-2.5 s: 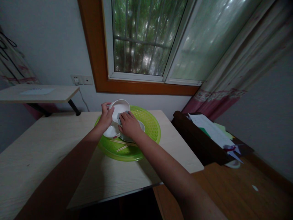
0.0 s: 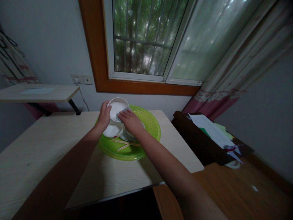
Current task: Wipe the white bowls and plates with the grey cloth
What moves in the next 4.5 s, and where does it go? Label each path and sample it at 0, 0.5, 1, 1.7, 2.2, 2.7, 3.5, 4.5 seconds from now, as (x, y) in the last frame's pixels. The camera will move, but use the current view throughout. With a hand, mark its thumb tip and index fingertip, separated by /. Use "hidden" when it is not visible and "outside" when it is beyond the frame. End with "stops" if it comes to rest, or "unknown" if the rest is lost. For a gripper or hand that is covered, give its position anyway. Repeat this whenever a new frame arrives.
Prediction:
white bowl with red pattern: (118, 109) (119, 113) (118, 109) (117, 109) (119, 111) (122, 114) (118, 110) (120, 114)
grey cloth: (121, 114) (125, 113) (119, 118) (120, 115) (114, 122) (119, 116) (114, 121) (133, 114)
left hand: (110, 107)/(111, 102) (111, 106)/(112, 106) (109, 104)/(110, 103) (109, 103)/(109, 103) (110, 104)/(111, 105) (114, 106)/(115, 108) (107, 103)/(108, 105) (111, 105)/(111, 105)
right hand: (122, 121)/(118, 116) (123, 120)/(121, 117) (120, 124)/(117, 117) (119, 120)/(118, 118) (113, 129)/(112, 120) (117, 126)/(117, 112) (118, 127)/(112, 120) (132, 107)/(129, 108)

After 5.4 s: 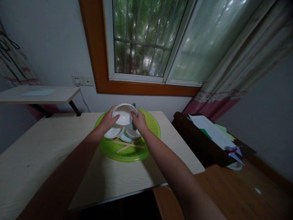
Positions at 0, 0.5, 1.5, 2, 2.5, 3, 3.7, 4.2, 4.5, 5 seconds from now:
left hand: (119, 115)/(119, 107) (113, 112)/(115, 105) (114, 116)/(119, 105) (118, 115)/(119, 105) (114, 117)/(119, 106) (113, 118)/(120, 105) (114, 117)/(119, 108) (116, 116)/(119, 107) (118, 116)/(119, 111) (114, 117)/(118, 109)
right hand: (132, 112)/(131, 111) (130, 110)/(128, 104) (133, 115)/(129, 106) (133, 113)/(129, 112) (134, 116)/(131, 107) (134, 116)/(129, 109) stops

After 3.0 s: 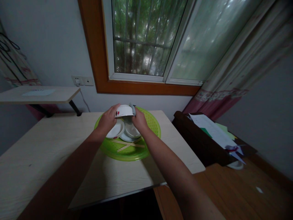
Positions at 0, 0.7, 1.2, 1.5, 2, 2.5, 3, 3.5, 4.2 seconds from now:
grey cloth: (133, 111) (135, 111) (135, 110) (131, 117) (132, 112) (135, 110) (131, 112) (129, 118) (133, 111)
left hand: (113, 117)/(120, 105) (114, 116)/(119, 107) (116, 116)/(120, 106) (118, 115)/(119, 111) (114, 117)/(118, 108) (116, 116)/(117, 111) (114, 117)/(118, 108) stops

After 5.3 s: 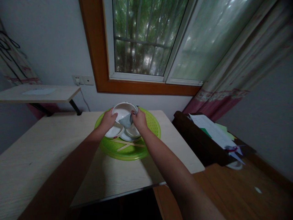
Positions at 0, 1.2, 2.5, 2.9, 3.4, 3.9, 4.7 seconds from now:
right hand: (133, 112)/(132, 110) (130, 112)/(129, 116) (131, 111)/(130, 116) (129, 111)/(131, 118) (131, 111)/(130, 114) (130, 112)/(131, 118) (130, 112)/(130, 117)

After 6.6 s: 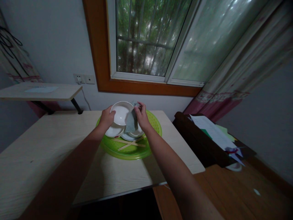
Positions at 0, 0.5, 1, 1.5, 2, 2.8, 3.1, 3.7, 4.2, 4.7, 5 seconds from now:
grey cloth: (132, 119) (133, 116) (132, 112) (131, 117) (128, 119) stops
right hand: (135, 107)/(137, 103) (132, 112)/(131, 105) (133, 116)/(130, 105) (132, 114)/(132, 106) (132, 110)/(132, 114) (131, 111)/(132, 113) stops

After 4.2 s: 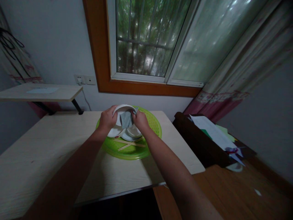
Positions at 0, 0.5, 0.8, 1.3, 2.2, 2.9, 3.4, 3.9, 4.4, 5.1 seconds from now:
grey cloth: (127, 119) (129, 120) (128, 120) (127, 119) hidden (130, 114) (130, 119) (129, 120) (130, 118) (130, 117)

